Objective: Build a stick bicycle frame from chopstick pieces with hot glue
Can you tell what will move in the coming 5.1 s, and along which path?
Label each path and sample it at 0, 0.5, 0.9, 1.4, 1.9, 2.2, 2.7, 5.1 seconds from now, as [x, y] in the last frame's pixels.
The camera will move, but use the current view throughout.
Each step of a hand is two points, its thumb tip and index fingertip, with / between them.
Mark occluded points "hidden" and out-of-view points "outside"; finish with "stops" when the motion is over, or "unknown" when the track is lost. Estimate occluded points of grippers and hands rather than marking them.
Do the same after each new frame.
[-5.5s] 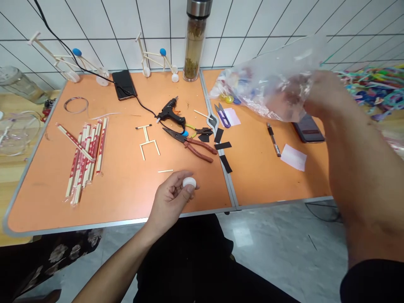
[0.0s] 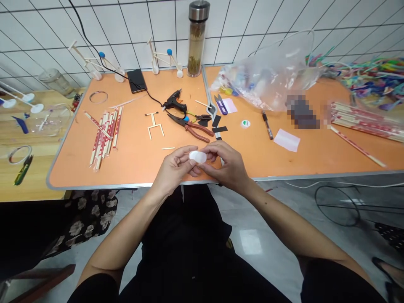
white bottle cap: [194, 156] [187, 154] [188, 153] [186, 155] [185, 155] [184, 157] [182, 160] hidden
white bottle cap with printed top: [202, 157] [200, 158] [192, 154] [193, 157] [190, 157] [189, 158] [189, 158] [186, 167]
left hand: [202, 160]/[198, 150] [191, 156]/[190, 151] [187, 149]/[193, 153] [190, 156]/[189, 149] [190, 156]/[191, 148] [191, 164]/[189, 148] [189, 165]/[191, 153] [186, 171]/[191, 156]
right hand: [198, 161]/[201, 155] [198, 162]/[197, 155] [191, 159]/[190, 151] [190, 160]/[190, 155] [186, 161]/[186, 154] [183, 167]/[186, 155] [183, 166]/[187, 155] unknown

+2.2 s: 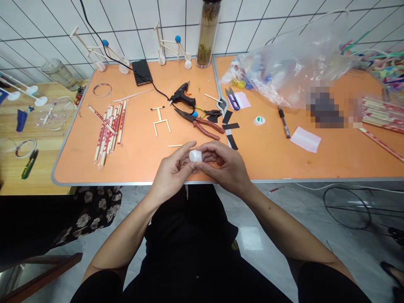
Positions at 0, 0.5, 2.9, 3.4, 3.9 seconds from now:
clear plastic bag of bottle caps: [290, 66] [290, 66] hidden hidden [284, 57]
white bottle cap with printed top: [199, 157] [198, 156] [194, 165] stops
left hand: [201, 164]/[199, 145] [198, 164]/[200, 151] [194, 170]/[200, 155] stops

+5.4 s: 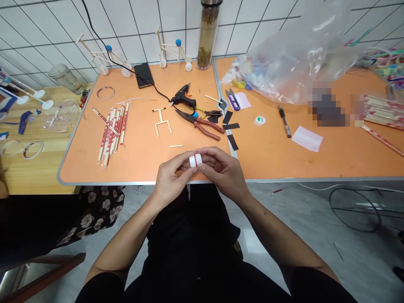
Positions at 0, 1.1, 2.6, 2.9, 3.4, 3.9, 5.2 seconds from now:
white bottle cap: [193, 161] hidden [254, 111] [252, 107] [249, 107] stops
white bottle cap with green label: [259, 120] [259, 120] hidden hidden [250, 109] [193, 105] [194, 112]
white bottle cap with printed top: [199, 159] [198, 157] [264, 110] [265, 118] [259, 109] [201, 105] [199, 114]
red bottle cap: [196, 160] [194, 156] hidden [264, 104] stops
right hand: [196, 165]/[195, 152] [194, 161]/[195, 152] [261, 117]/[260, 111] [264, 121]/[262, 115] [249, 115]/[254, 105] [192, 115]/[196, 102] [195, 119]/[194, 109]

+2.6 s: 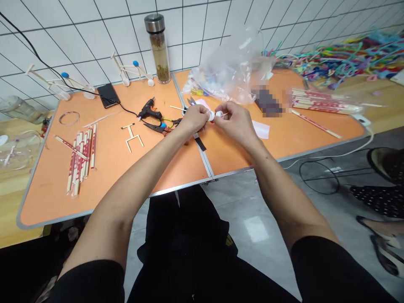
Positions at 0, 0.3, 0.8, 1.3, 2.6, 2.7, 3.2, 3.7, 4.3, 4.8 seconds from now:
white bottle cap with green label: hidden hidden [205, 116] [154, 121] [154, 126] [154, 126] [154, 125] [155, 126] [158, 130] [156, 129]
white bottle cap with printed top: [219, 114] [224, 120] [212, 115] [162, 119] [163, 127] [163, 127] [163, 127] stops
left hand: [210, 118]/[209, 119] [205, 115]/[210, 110] [207, 115]/[200, 119] [158, 123]/[152, 115] [163, 129]/[154, 134] [163, 129]/[155, 133] [165, 130]/[155, 134] [165, 130]/[155, 134] [164, 132]/[157, 135] [159, 128]/[154, 133]
right hand: [218, 120]/[217, 116] [224, 122]/[221, 118] [206, 121]/[208, 112] [155, 130]/[159, 117] [161, 132]/[157, 124] [161, 132]/[157, 122] [160, 133]/[156, 125] [159, 133]/[158, 128] [162, 134]/[162, 132] [160, 136]/[158, 127]

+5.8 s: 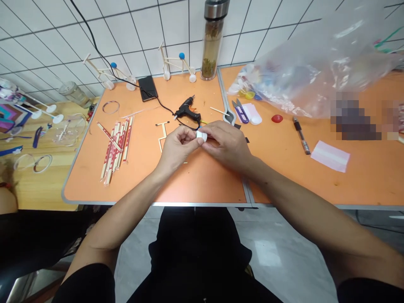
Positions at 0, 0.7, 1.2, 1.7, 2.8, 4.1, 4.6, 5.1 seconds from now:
white bottle cap with green label: [199, 136] [182, 153] [179, 155] [178, 155] [167, 150] [183, 134] [181, 136] [180, 137]
white bottle cap with printed top: [204, 136] [186, 152] [183, 154] [182, 154] [171, 149] [188, 135] [186, 135] [185, 137]
left hand: [209, 138]/[194, 141] [155, 163]/[156, 162] [164, 166]/[164, 168] [163, 164]/[163, 167] [159, 165]/[161, 168] [191, 141]/[178, 136] [186, 139]/[177, 136] [184, 139]/[176, 137]
right hand: [201, 138]/[197, 135] [183, 156]/[182, 153] [178, 160]/[182, 157] [177, 158]/[180, 152] [169, 152]/[167, 149] [185, 140]/[181, 130] [185, 141]/[182, 136] [183, 141]/[182, 137]

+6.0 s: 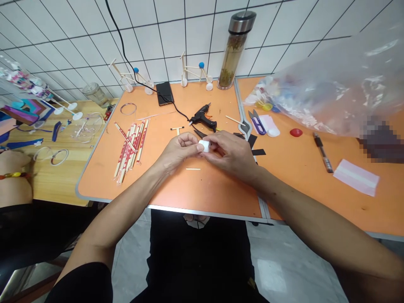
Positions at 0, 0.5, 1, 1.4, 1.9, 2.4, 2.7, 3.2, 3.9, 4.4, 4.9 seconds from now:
white bottle cap with green label: [201, 146] [204, 144] [205, 143] [205, 144] [204, 145] [203, 146] [202, 146] [201, 146] [192, 138] [176, 125] [172, 122]
white bottle cap with printed top: [206, 146] [209, 145] [211, 144] [210, 145] [210, 145] [208, 147] [207, 147] [206, 147] [197, 138] [181, 124] [177, 121]
left hand: [207, 146]/[196, 146] [205, 144]/[199, 145] [207, 146]/[201, 143] [205, 143]/[200, 145] [207, 147]/[199, 145] [209, 150]/[198, 147] [209, 150]/[197, 146] [210, 150]/[196, 146] [200, 139]/[188, 132] [181, 124]/[173, 117] [176, 120]/[170, 116]
right hand: [202, 150]/[202, 144] [207, 147]/[205, 144] [207, 147]/[206, 142] [208, 148]/[206, 144] [205, 149]/[205, 145] [206, 148]/[203, 146] [204, 149]/[202, 146] [200, 150]/[202, 146] [206, 145]/[207, 129] [257, 118]/[260, 117] [268, 116]/[261, 113]

